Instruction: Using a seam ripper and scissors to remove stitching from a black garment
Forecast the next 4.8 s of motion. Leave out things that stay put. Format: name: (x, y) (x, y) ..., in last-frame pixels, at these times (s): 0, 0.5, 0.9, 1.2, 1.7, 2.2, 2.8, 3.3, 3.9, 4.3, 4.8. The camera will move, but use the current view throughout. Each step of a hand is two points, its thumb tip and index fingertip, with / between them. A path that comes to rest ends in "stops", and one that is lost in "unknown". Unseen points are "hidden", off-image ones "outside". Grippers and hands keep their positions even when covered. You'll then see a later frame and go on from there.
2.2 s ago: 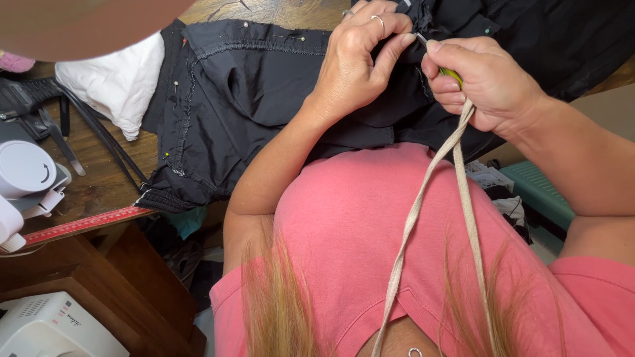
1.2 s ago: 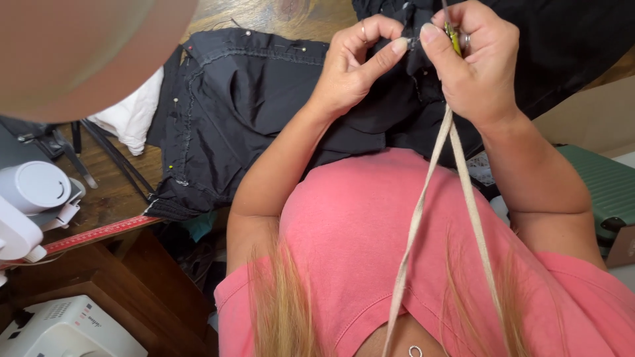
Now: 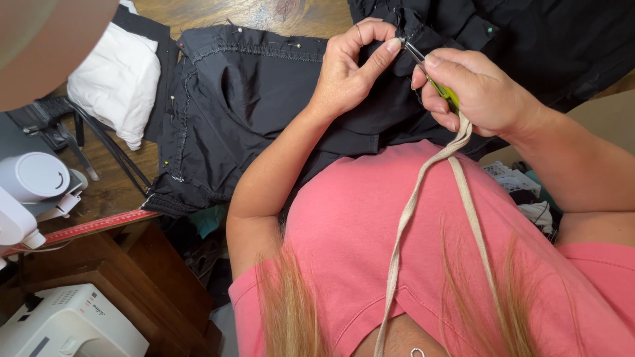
yellow-green thread snips: (442, 87) (437, 81) (437, 83) (432, 86) (432, 87) (425, 87) (425, 91) (423, 94) (446, 51) (423, 64) (443, 56)
left hand: (397, 42)/(396, 45) (401, 45)/(400, 46) (403, 46)/(401, 48) (400, 48)/(399, 54) (401, 50)/(398, 51) (398, 50)/(397, 51) (399, 54)/(398, 54) (399, 54)/(396, 59) (390, 63)/(388, 67) (393, 59)/(383, 64) (377, 58)/(375, 66)
right hand: (427, 57)/(417, 86) (423, 55)/(416, 83) (417, 54)/(422, 86) (418, 58)/(418, 90) (412, 57)/(420, 90) (412, 55)/(412, 89) (414, 59)/(410, 92) (414, 62)/(410, 98) (414, 44)/(429, 72) (400, 51)/(412, 60) (420, 42)/(433, 53)

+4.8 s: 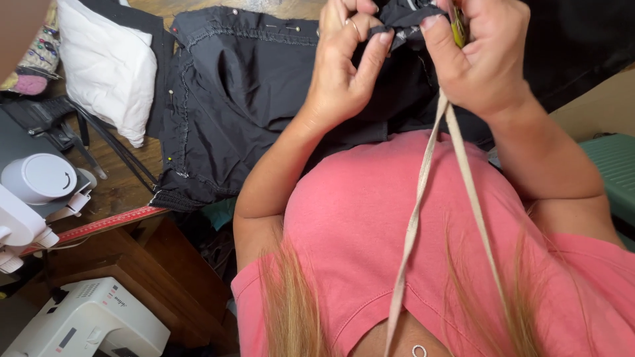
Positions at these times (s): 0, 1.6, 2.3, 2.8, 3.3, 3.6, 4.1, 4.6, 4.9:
black garment: (393, 97) (379, 89) (376, 85) (381, 81) (384, 98) (387, 97) (383, 93) (388, 100) (400, 117)
yellow-green thread snips: (457, 28) (453, 3) (427, 53) (424, 45) (439, 118) stops
left hand: (384, 34)/(382, 44) (368, 9)/(353, 42) (371, 2)/(375, 30) (370, 11)/(356, 30) (339, 54)/(348, 67) (359, 54)/(354, 20) (366, 22)/(393, 4) (418, 48)/(405, 34) (437, 63)/(430, 47)
right hand: (432, 14)/(446, 26) outside/(478, 15) (426, 18)/(410, 59) (427, 27)/(423, 61) (406, 70)/(458, 5) (381, 41)/(401, 31) (401, 6)/(415, 3) (422, 12)/(426, 22) (453, 31)/(453, 50)

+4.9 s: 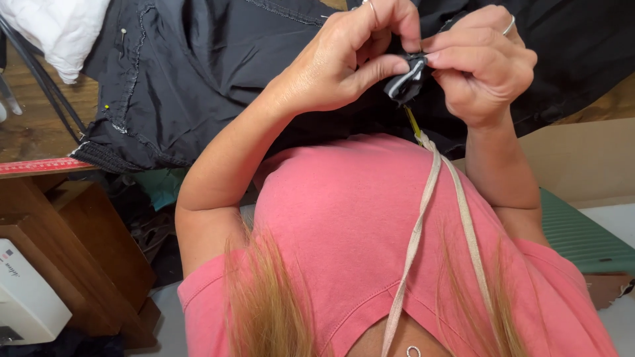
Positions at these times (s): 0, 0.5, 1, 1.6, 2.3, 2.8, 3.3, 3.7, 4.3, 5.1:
black garment: (369, 111) (375, 112) (371, 113) (376, 122) (382, 128) (377, 126) (341, 102) (331, 99) (332, 104) (337, 108)
yellow-green thread snips: (411, 118) (411, 118) (411, 118) (411, 118) (426, 118) (413, 119) (372, 71) (362, 43) (364, 79) (368, 56)
left hand: (413, 62)/(409, 44) (414, 51)/(411, 53) (387, 63)/(398, 76) (389, 93)/(389, 91) (399, 93)/(402, 85) (399, 92)/(403, 86) (362, 49)/(367, 32) (359, 50)/(367, 34) (361, 55)/(369, 42) (361, 59)/(371, 48)
right hand: (432, 39)/(429, 58) (417, 56)/(421, 50) (446, 74)/(427, 60) (436, 96)/(459, 88) (412, 118)/(397, 112) (419, 99)/(386, 121) (386, 47)/(361, 80) (373, 55)/(356, 83) (384, 61)/(358, 87) (377, 69)/(365, 104)

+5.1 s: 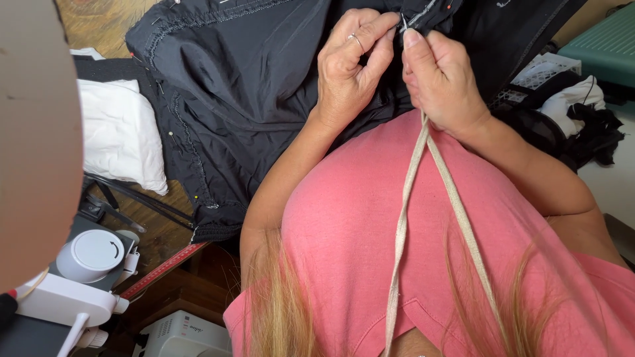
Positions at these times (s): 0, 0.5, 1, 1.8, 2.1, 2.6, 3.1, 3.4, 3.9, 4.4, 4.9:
black garment: (389, 93) (399, 89) (402, 89) (399, 90) (401, 91) (401, 91) (405, 90) (405, 90) (404, 92) (414, 90) (414, 92)
yellow-green thread snips: (407, 34) (471, 35) (451, 25) (448, 85) (444, 71) (447, 71) (434, 44) (422, 51) (427, 39) (473, 16) (488, 12)
left hand: (389, 31)/(396, 16) (392, 32)/(398, 22) (396, 33)/(396, 46) (407, 31)/(411, 35) (411, 34)/(414, 36) (410, 33)/(416, 32) (413, 37)/(419, 32) (408, 36)/(415, 33) (410, 38)/(420, 34) (413, 41)/(416, 46) (422, 39)/(421, 50)
right hand: (411, 31)/(414, 72) (431, 24)/(447, 36) (416, 13)/(426, 36) (455, 51)/(416, 93) (449, 37)/(416, 78) (450, 38)/(422, 79) (446, 39)/(421, 76) (430, 55)/(423, 68) (430, 49)/(431, 62) (432, 10)/(453, 27) (446, 4)/(467, 29)

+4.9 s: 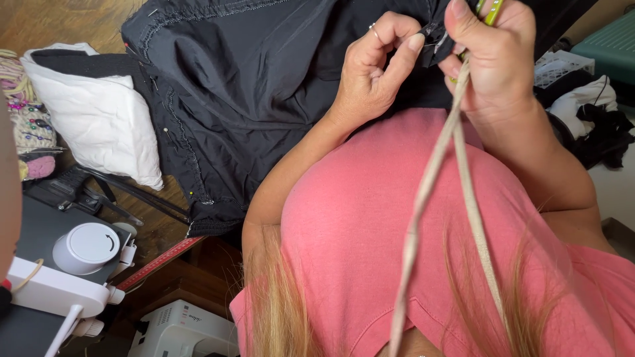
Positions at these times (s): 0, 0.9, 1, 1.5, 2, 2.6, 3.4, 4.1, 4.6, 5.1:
yellow-green thread snips: (489, 10) (447, 81) (443, 79) (445, 63) (438, 48) (445, 48) (440, 46) (436, 40) (452, 72) (468, 54)
left hand: (418, 38)/(418, 49) (413, 35)/(416, 42) (413, 35)/(415, 42) (418, 39)/(421, 43) (420, 40)/(422, 46) (420, 40)/(421, 47) (422, 42)/(429, 40) (420, 41)/(430, 43) (422, 40)/(430, 44) (416, 40)/(424, 42)
right hand: (447, 0)/(468, 27) (454, 46)/(419, 86) (449, 46)/(420, 84) (454, 62)/(436, 100) (446, 46)/(430, 86) (450, 49)/(441, 90) (447, 43)/(431, 85) (435, 48)/(443, 72) (446, 36)/(435, 83) (493, 56)/(464, 72)

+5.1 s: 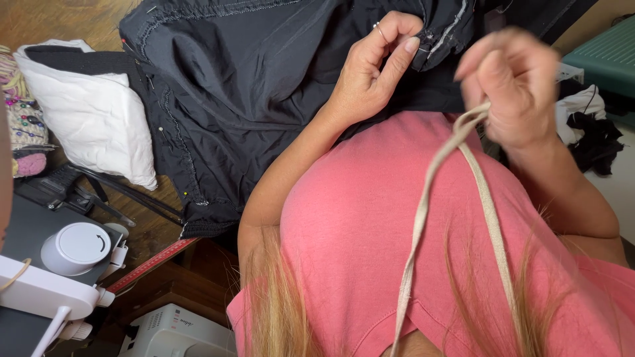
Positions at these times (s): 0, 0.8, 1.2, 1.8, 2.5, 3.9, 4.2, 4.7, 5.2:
black garment: (407, 93) (414, 96) (420, 95) (397, 87) (371, 88) (429, 28) (427, 56) (424, 66) (388, 65)
yellow-green thread snips: (464, 55) (491, 21) (505, 20) (456, 84) (428, 109) stops
left hand: (414, 41)/(421, 44) (412, 49)/(408, 61) (418, 62)/(420, 60) (408, 7)/outside outside (470, 66)/(387, 65) (381, 20)/(373, 21) (388, 17)/(390, 30) outside/(332, 41)
right hand: (489, 58)/(461, 74) (434, 8)/(467, 10) (450, 4)/(488, 8) (431, 105)/(438, 84) outside outside outside outside outside

